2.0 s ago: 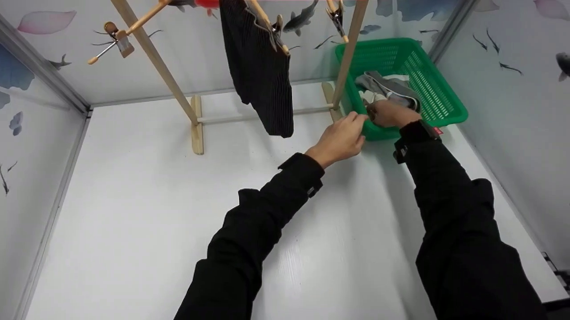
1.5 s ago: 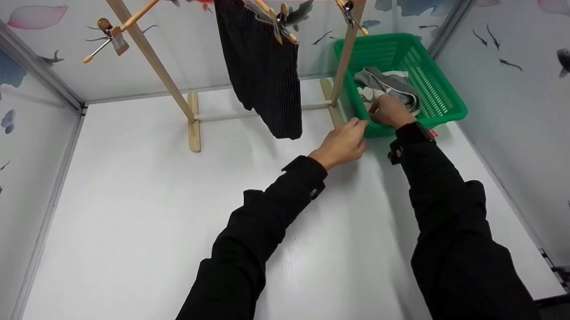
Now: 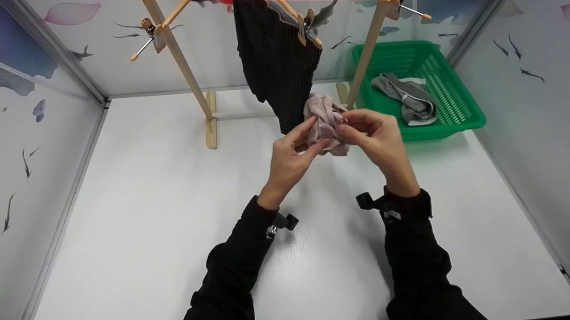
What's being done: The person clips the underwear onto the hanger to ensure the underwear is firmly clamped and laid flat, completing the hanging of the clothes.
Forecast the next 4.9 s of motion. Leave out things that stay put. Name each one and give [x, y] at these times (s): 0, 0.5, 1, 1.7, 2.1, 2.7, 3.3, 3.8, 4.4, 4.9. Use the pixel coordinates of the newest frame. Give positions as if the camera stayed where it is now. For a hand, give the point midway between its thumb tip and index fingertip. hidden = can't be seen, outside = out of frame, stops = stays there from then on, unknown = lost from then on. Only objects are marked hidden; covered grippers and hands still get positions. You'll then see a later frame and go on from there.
pink underwear with cream waistband: [325, 124] [286, 134] [280, 139] [285, 144] [287, 147] [293, 144] [306, 132] [303, 132] [296, 136] [285, 167]
left hand: [327, 132] [287, 137] [272, 132] [250, 126] [253, 133] [258, 129] [284, 134] [308, 149] [299, 145] [288, 139]
right hand: [344, 125] [310, 135] [289, 151] [316, 140] [319, 137] [318, 132] [326, 115] [324, 115] [317, 118] [301, 137]

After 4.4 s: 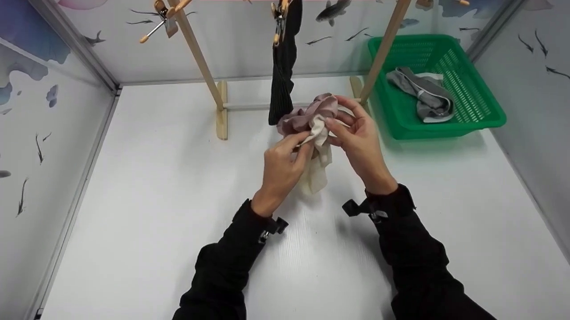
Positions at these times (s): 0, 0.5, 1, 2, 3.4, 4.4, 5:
pink underwear with cream waistband: [312, 129] [299, 161] [301, 167] [332, 146] [348, 138] [294, 153] [274, 154]
left hand: [314, 138] [304, 132] [305, 136] [335, 166] [328, 153] [273, 119] [247, 111]
right hand: [334, 111] [317, 131] [311, 139] [355, 107] [387, 94] [325, 146] [309, 175]

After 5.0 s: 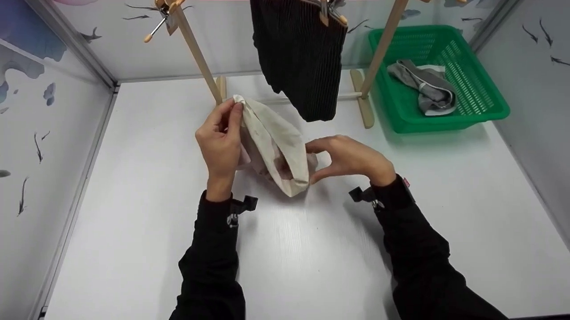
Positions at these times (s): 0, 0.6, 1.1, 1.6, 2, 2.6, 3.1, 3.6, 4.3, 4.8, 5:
pink underwear with cream waistband: [274, 149] [270, 152] [271, 151] [276, 141] [298, 137] [306, 166] [298, 170] stops
left hand: [246, 106] [245, 107] [246, 106] [219, 105] [220, 111] [244, 127] [250, 133] [243, 136] [254, 133] [272, 173] [274, 175]
right hand: [310, 171] [289, 200] [287, 177] [334, 126] [383, 101] [373, 122] [354, 128] [351, 134] [345, 130] [327, 166] [326, 169]

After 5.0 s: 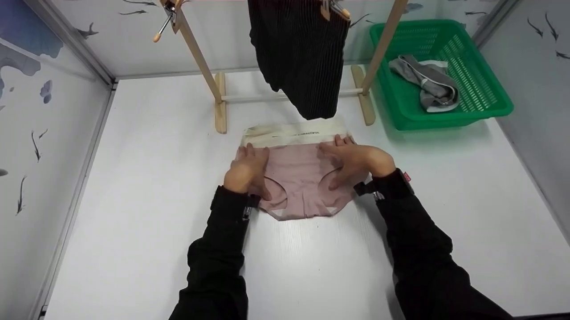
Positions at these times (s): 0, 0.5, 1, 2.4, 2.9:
wooden clip hanger: [177, 4] [177, 4] [177, 4] outside outside
left hand: [275, 172] [277, 159] [283, 158] outside outside
right hand: [328, 166] [328, 164] [317, 161] [298, 124] [313, 110]

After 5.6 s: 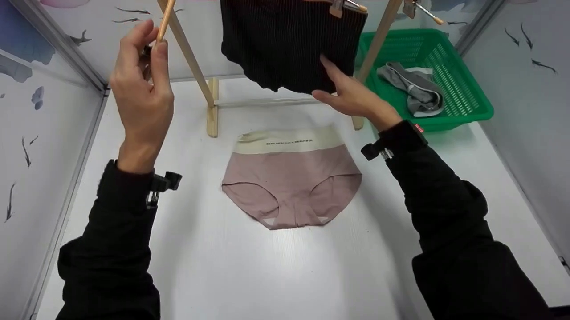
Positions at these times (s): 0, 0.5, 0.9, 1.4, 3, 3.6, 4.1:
pink underwear with cream waistband: [292, 176] [292, 176] [292, 176] [292, 176] [292, 176] [282, 178] [281, 179]
wooden clip hanger: [168, 11] [225, 77] [268, 113] [282, 115] [281, 126] [298, 124] [292, 124]
left hand: [166, 40] [198, 99] [238, 113] [250, 108] [255, 122] [250, 139] [250, 141]

